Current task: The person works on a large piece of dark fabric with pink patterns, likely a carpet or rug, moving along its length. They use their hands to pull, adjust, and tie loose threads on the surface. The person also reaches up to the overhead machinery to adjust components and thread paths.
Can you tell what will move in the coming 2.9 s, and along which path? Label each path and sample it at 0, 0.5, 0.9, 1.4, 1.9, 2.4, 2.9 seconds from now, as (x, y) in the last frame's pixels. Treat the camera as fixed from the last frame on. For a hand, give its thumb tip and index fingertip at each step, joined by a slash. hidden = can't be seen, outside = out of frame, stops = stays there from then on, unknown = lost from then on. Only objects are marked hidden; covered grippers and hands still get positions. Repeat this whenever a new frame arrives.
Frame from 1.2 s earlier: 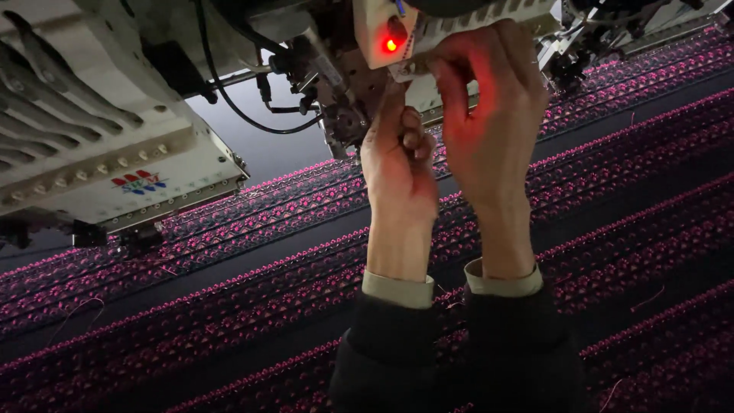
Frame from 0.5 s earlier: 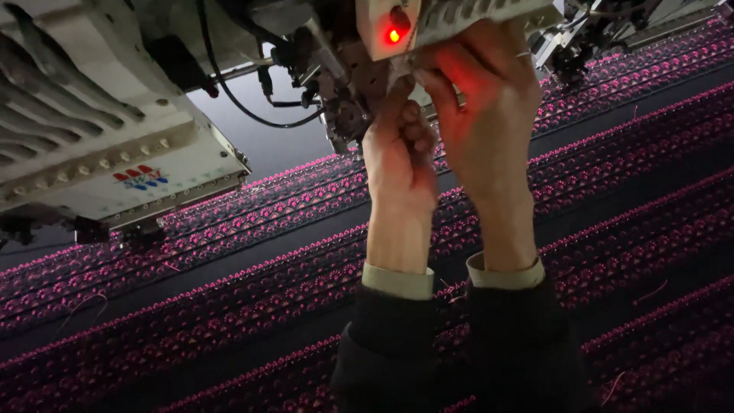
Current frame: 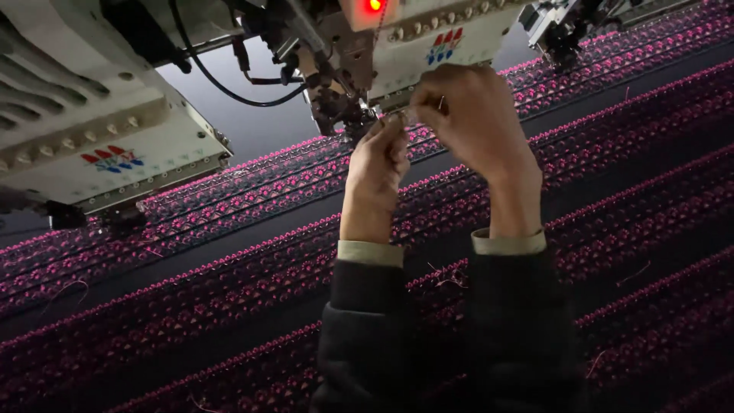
thin pink thread: (405, 111) (391, 99) (389, 100) (387, 105) (385, 122) (392, 112) (383, 111)
left hand: (402, 119)/(396, 122) (383, 113)/(383, 114) (385, 114)/(386, 115) (383, 109)/(384, 109) (412, 166)/(419, 165) (370, 139)/(372, 109) (377, 140)/(371, 108)
right hand: (419, 95)/(412, 111) (416, 72)/(420, 78) (412, 80)/(414, 81) (391, 84)/(395, 93) (401, 113)/(391, 119) (413, 114)/(400, 115) (402, 116)/(392, 108)

